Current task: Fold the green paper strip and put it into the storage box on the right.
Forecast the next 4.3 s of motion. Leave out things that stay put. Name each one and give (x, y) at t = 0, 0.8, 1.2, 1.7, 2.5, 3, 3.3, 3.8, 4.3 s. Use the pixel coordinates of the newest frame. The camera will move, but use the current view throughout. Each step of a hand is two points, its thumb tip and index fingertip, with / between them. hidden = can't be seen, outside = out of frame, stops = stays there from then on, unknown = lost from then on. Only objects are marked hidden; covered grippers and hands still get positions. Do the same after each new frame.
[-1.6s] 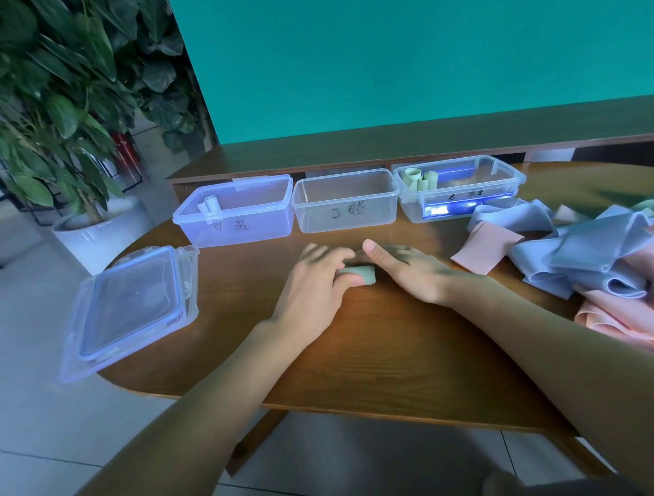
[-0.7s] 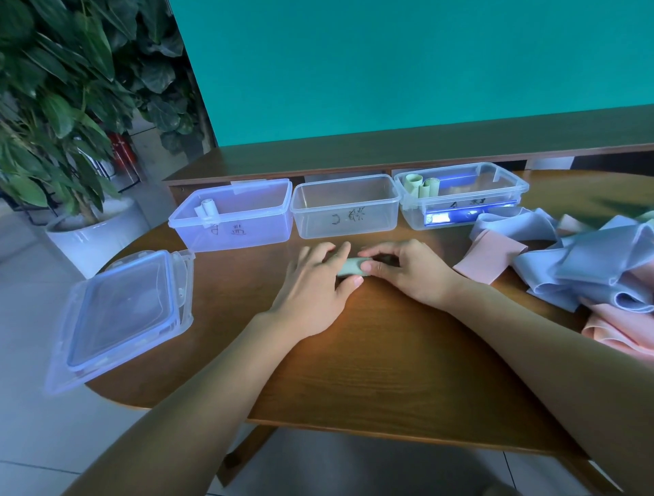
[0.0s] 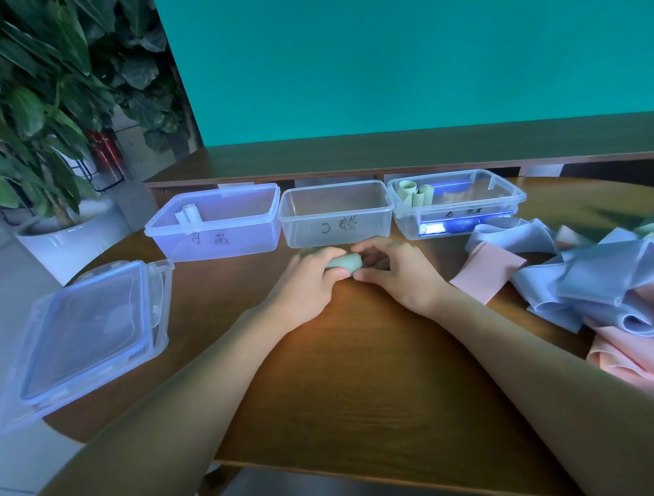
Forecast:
green paper strip: (346, 263) (472, 160) (464, 190) (445, 194) (444, 194) (442, 194) (443, 194) (452, 195) (452, 195)
left hand: (344, 265)/(347, 252) (412, 202)/(412, 196) (430, 211)/(422, 204) (438, 212)/(426, 202) (426, 216)/(417, 203) (426, 214)/(417, 200) (427, 214)/(417, 200) (424, 215)/(412, 195) (435, 222)/(416, 198)
right hand: (356, 274)/(351, 250) (483, 161)/(482, 161) (464, 181)/(463, 181) (442, 193)/(445, 183) (437, 193)/(443, 186) (448, 190)/(444, 180) (448, 193)/(449, 180) (453, 195)/(456, 183) (488, 180)/(489, 165)

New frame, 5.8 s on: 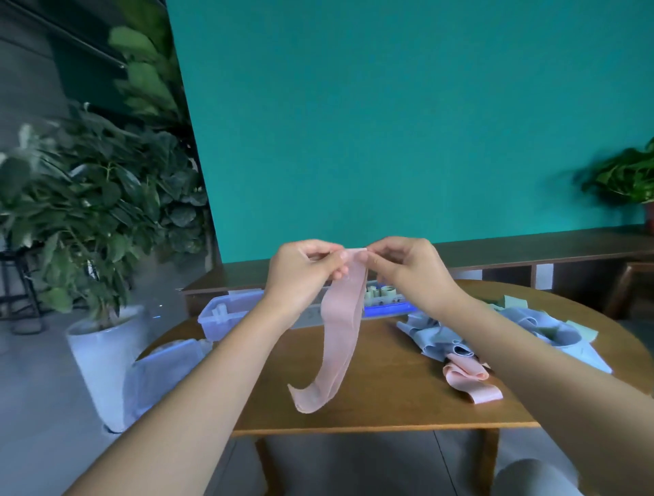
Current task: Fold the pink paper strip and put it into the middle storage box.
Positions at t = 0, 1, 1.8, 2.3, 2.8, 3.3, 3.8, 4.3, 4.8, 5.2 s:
pink paper strip: (339, 332) (347, 405) (313, 346) (314, 348) (319, 359) (322, 368) (322, 368) (321, 368) (308, 356) (306, 352)
left hand: (343, 253)/(345, 251) (308, 329)/(309, 330) (303, 324)/(304, 321) (298, 337)/(293, 364) (313, 366)/(316, 362) (338, 405)/(339, 394) (340, 408)/(344, 390) (331, 400)/(336, 395) (298, 363)/(294, 354) (292, 343)/(296, 337)
right hand: (362, 253)/(361, 260) (321, 324)/(320, 330) (320, 315)/(322, 315) (332, 324)/(325, 344) (343, 342)/(331, 367) (338, 364)/(334, 372) (338, 378)/(339, 377) (339, 373)/(338, 374) (319, 373)/(317, 359) (306, 371)/(308, 346)

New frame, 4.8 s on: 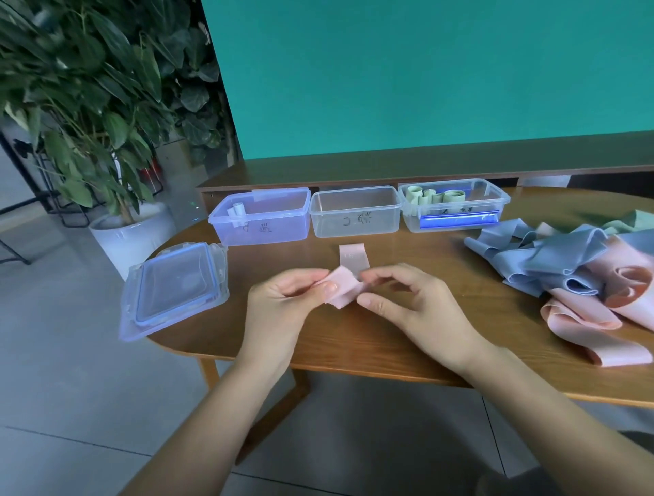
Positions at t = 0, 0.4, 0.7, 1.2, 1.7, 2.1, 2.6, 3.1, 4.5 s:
pink paper strip: (347, 276) (343, 269) (338, 250) (333, 233) (366, 282) (359, 278) (359, 288) stops
left hand: (333, 285)/(327, 272) (326, 258)/(332, 250) (317, 221)/(324, 216) (288, 215)/(294, 210) (357, 311)/(364, 310) (374, 316)/(379, 315) (369, 328)/(373, 327) (371, 342)/(371, 332) (371, 280)/(347, 255)
right hand: (363, 301)/(361, 281) (345, 298)/(348, 263) (354, 272)/(355, 270) (367, 228)/(360, 231) (364, 233)/(363, 227) (358, 225)/(355, 222) (348, 249)/(354, 239) (354, 260)/(362, 240) (388, 270)/(376, 261)

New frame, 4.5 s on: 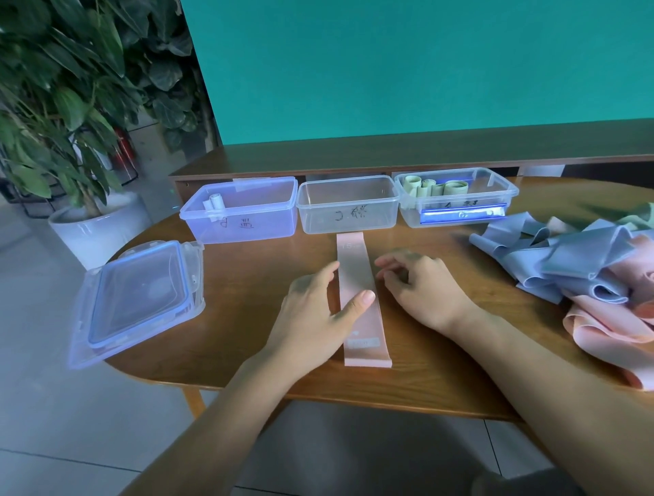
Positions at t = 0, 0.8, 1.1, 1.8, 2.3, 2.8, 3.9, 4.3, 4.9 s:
pink paper strip: (360, 295) (360, 295) (360, 295) (364, 298) (366, 300) (362, 236) (372, 205) (368, 257) (437, 160)
left hand: (373, 291)/(342, 257) (378, 312)/(353, 280) (374, 309)/(347, 283) (379, 368)/(375, 349) (377, 361)/(376, 348) (359, 151)/(356, 136) outside outside outside
right hand: (389, 273)/(375, 264) (400, 286)/(377, 266) (399, 288)/(377, 266) (394, 380)/(385, 360) (391, 369)/(387, 355) (380, 152)/(376, 166) outside unknown

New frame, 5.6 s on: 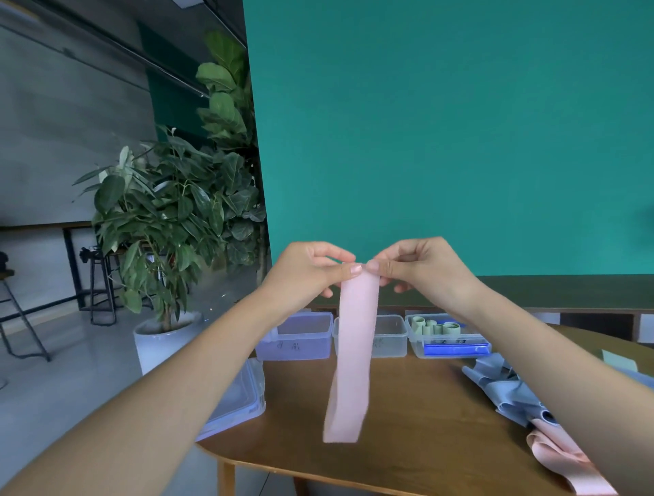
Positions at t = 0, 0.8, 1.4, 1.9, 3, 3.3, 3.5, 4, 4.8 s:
pink paper strip: (354, 354) (364, 313) (347, 407) (332, 424) (375, 388) (374, 405) (375, 407) stops
left hand: (359, 267)/(355, 261) (359, 269)/(356, 268) (355, 438)/(356, 441) (319, 477)/(311, 475) (382, 425)/(382, 424) (388, 449)/(387, 447) (381, 453)/(381, 451) (381, 460)/(381, 451) (380, 468)/(378, 459)
right hand: (371, 265)/(372, 269) (372, 263)/(376, 266) (387, 392)/(390, 396) (348, 373)/(353, 363) (365, 340)/(366, 338) (367, 349)/(367, 348) (368, 349)/(365, 349) (369, 354)/(376, 349) (396, 475)/(395, 464)

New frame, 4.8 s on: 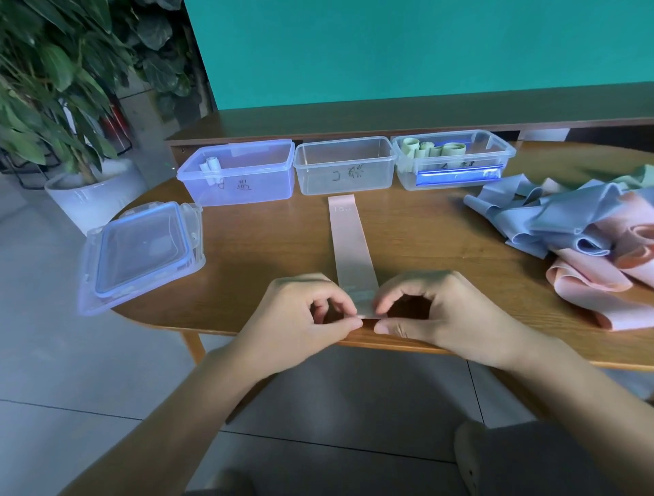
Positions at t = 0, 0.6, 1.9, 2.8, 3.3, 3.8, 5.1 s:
pink paper strip: (353, 256) (351, 258) (350, 255) (351, 251) (351, 250) (350, 247) (350, 240)
left hand: (359, 321)/(355, 312) (356, 320)/(352, 318) (357, 311)/(349, 315) (361, 308)/(358, 308) (358, 296)/(357, 297) (361, 294)/(355, 295) (354, 274)/(354, 282)
right hand: (380, 330)/(378, 315) (378, 322)/(381, 317) (374, 315)/(376, 314) (373, 303)/(376, 298) (374, 305)/(372, 304) (373, 294)/(366, 290) (372, 284)/(363, 280)

